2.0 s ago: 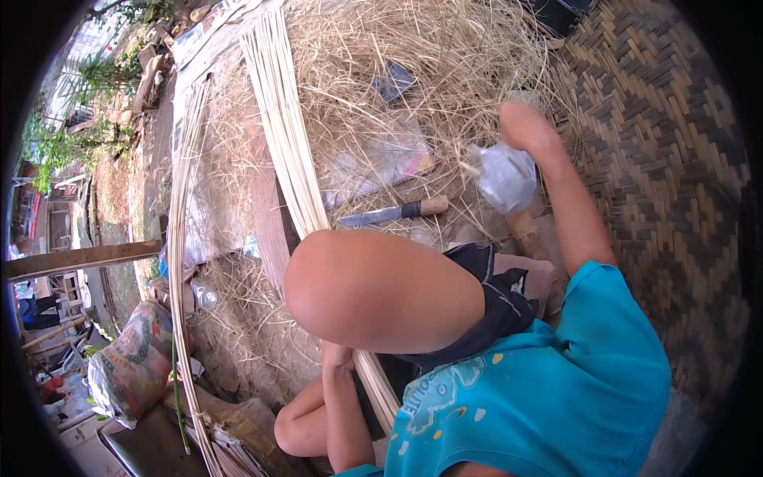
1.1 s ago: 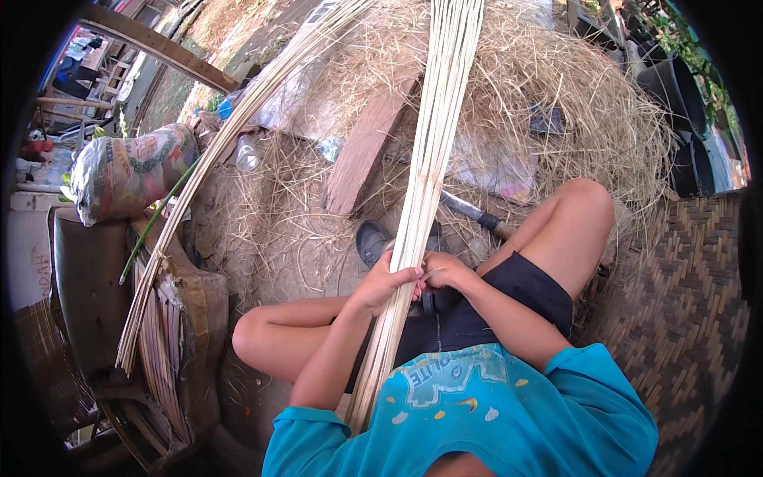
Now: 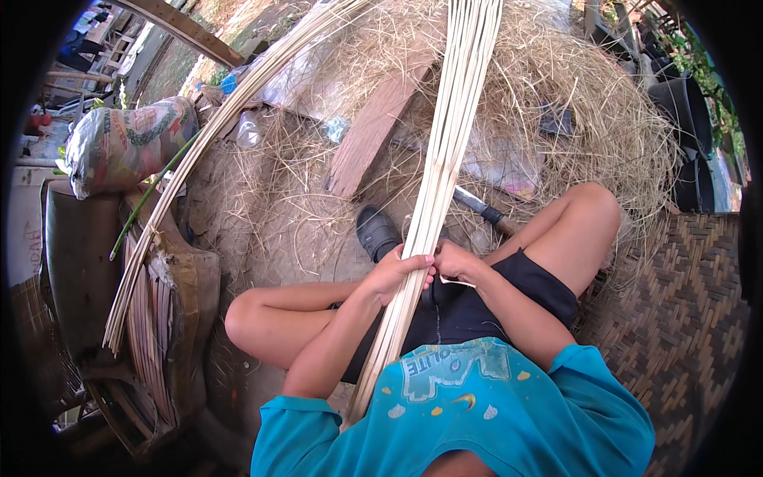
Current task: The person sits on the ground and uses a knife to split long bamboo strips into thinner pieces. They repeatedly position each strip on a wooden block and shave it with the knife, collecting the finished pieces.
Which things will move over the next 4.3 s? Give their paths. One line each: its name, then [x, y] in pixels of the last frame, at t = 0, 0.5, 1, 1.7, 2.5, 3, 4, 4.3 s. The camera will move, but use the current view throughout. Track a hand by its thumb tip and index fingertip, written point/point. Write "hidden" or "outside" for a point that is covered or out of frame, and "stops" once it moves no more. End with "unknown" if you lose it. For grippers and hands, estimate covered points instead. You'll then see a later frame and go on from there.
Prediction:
bundle of pale bamboo strips: [435, 197] [434, 204] [432, 205] [437, 210] [445, 177] [448, 176] [448, 164] [448, 166]
thin bamboo tying strip: [444, 274] [422, 269] [426, 267] [461, 271] [452, 274] [444, 274] [418, 265] [421, 258]
right hand: [422, 255]/[416, 255] [430, 267]/[428, 244] [429, 252]/[419, 256] [489, 253]/[476, 267] [456, 284]/[459, 286] [452, 284]/[456, 294] [426, 265]/[421, 267] [426, 249]/[424, 254]

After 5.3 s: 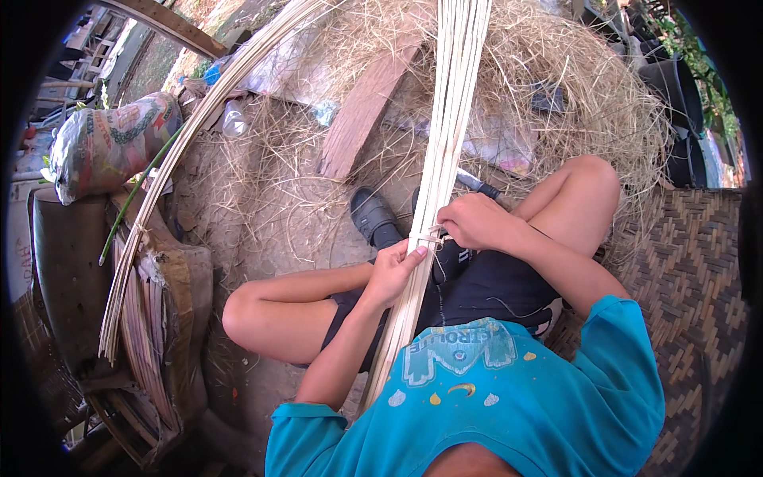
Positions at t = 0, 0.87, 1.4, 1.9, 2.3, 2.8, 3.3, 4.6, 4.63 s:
bundle of pale bamboo strips: [436, 191] [438, 181] [424, 175] [361, 200] [345, 119] [329, 59] outside [97, 22] [93, 31]
bundle of pale bamboo strips: [200, 117] [200, 117] [200, 117] [200, 117] [200, 117] [226, 73] hidden hidden hidden
thin bamboo tying strip: [429, 238] [428, 239] [402, 251] [339, 291] [254, 310] hidden hidden hidden hidden
left hand: [424, 249]/[431, 242] [419, 241]/[429, 243] [395, 263]/[406, 260] [212, 247]/[190, 215] [190, 180]/[170, 147] [190, 170]/[178, 164] unknown
right hand: [449, 225]/[447, 224] [435, 230]/[439, 223] [441, 108]/[422, 117] [379, 119]/[360, 116] [332, 133]/[315, 136] [299, 86]/[289, 95] outside unknown

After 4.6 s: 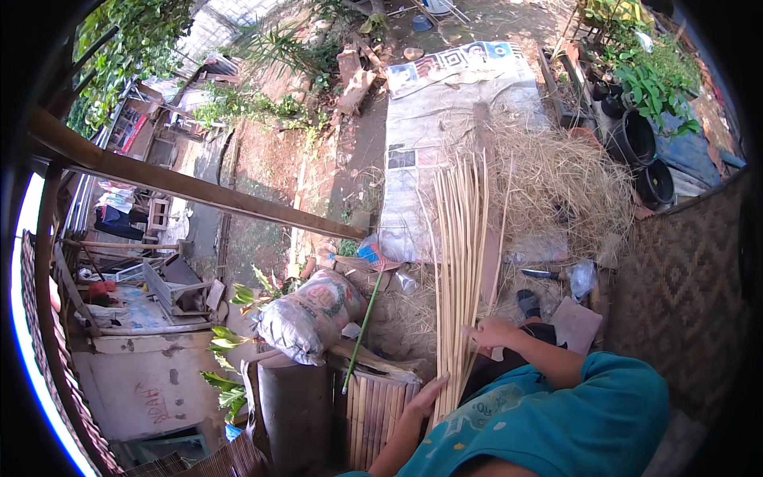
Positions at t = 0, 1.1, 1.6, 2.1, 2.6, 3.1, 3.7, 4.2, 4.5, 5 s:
bundle of pale bamboo strips: [466, 304] [414, 289] [476, 276] [552, 206] [536, 145] [491, 87] [333, 73] [236, 104] [209, 122] [196, 120]
bundle of pale bamboo strips: [448, 304] [378, 290] [442, 262] [532, 196] [528, 140] [492, 86] [337, 73] [236, 105] [208, 122] [192, 117]
thin bamboo tying strip: hidden hidden hidden [372, 332] [412, 213] [393, 152] [279, 122] [200, 154] [187, 157] [177, 143]
left hand: [443, 370]/[456, 376] [372, 432]/[347, 426] [365, 395]/[347, 386] [447, 281]/[440, 264] [479, 176]/[476, 162] [450, 129]/[444, 110] [317, 107]/[312, 98] [225, 135]/[221, 132] [205, 151]/[203, 148] [197, 147]/[190, 143]
right hand: [466, 329]/[485, 340] [383, 268]/[370, 259] [457, 201]/[444, 200] [571, 107]/[569, 106] [588, 64]/[582, 59] [518, 20]/[506, 16] [345, 17]/[331, 20] [250, 54]/[239, 61] [215, 80]/[207, 87] [200, 89]/[190, 99]

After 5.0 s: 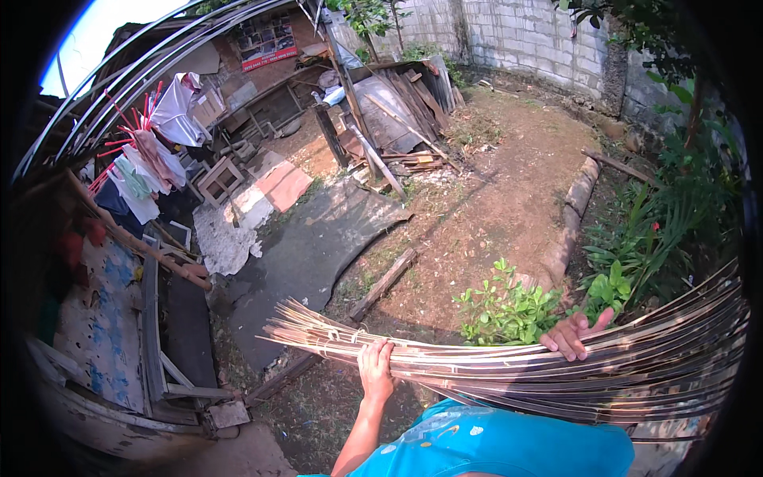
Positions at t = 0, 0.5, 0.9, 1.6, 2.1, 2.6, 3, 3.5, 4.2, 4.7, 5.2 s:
bundle of pale bamboo strips: [501, 379] [481, 252] [493, 191] [531, 121] [533, 104] [539, 88] [547, 80] [549, 71] [566, 62] [581, 52] [568, 51]
bundle of pale bamboo strips: [501, 360] [484, 242] [497, 182] [535, 119] [537, 101] [541, 86] [549, 77] [551, 70] [568, 61] [575, 50] [560, 48]
thin bamboo tying strip: [354, 336] [382, 243] [433, 183] [496, 122] [513, 113] [525, 97] [533, 91] [544, 92] hidden hidden hidden
left hand: [396, 369]/[385, 345] [406, 251]/[402, 226] [438, 185]/[446, 166] [502, 114]/[496, 98] [518, 105]/[523, 108] [522, 79]/[531, 90] [539, 78]/[542, 85] [547, 80]/[547, 87] [558, 64]/[559, 69] [555, 60]/[557, 62] [551, 48]/[554, 55]
right hand: [606, 306]/[581, 329] [560, 192]/[526, 182] [557, 148]/[526, 129] [579, 113]/[561, 95] [566, 84]/[554, 73] [565, 76]/[555, 68] [567, 62]/[557, 57] [562, 54]/[555, 52] [573, 53]/[567, 51] [570, 49]/[567, 51] [562, 46]/[566, 51]

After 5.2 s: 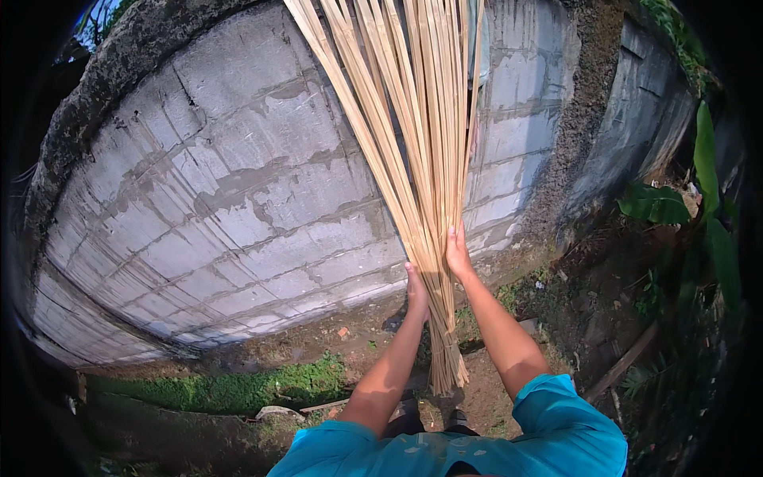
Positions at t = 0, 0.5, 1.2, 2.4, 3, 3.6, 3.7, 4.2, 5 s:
bundle of pale bamboo strips: [444, 197] [440, 223] [439, 217] [441, 252] stops
bundle of pale bamboo strips: [408, 203] [384, 214] [348, 226] [318, 253] [349, 219] [337, 259] stops
left hand: [408, 265]/[417, 266] [429, 254]/[417, 243] [423, 284]/[411, 259] [388, 337]/[381, 326] [364, 273]/[359, 263] [384, 417]/[376, 420] [390, 441]/[383, 444] [494, 424]/[491, 427] outside
right hand: [454, 229]/[463, 222] [416, 307]/[456, 282] [421, 328]/[454, 294] [380, 375]/[407, 350] [435, 419]/[447, 411] outside outside outside outside

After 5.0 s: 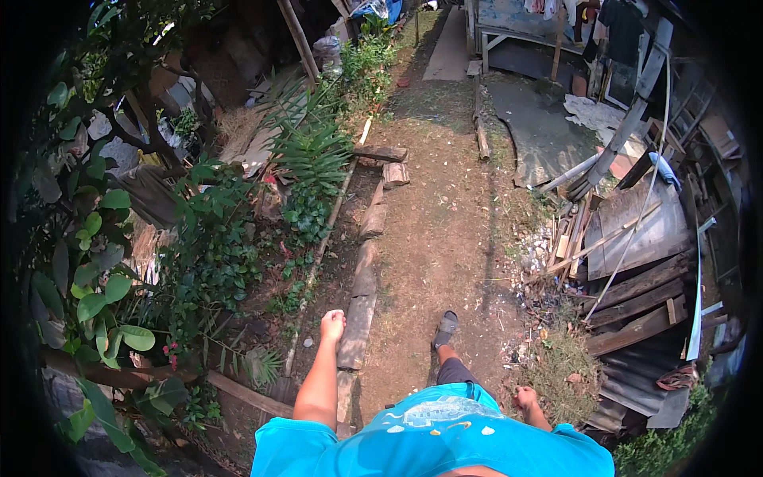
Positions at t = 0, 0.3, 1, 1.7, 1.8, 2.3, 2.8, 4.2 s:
left hand: [344, 313]/[345, 314] [373, 304]/[374, 309] [415, 157]/[415, 163] [408, 137]/[410, 140] [408, 130]/[410, 133] [390, 73]/[388, 78] [362, 57]/[363, 56] [261, 73]/[262, 71]
right hand: [517, 387]/[516, 390] [495, 351]/[496, 356] [498, 201]/[501, 209] [500, 109]/[501, 113] [491, 91]/[492, 95] [463, 96]/[465, 100] [428, 70]/[431, 72] [305, 74]/[307, 76]

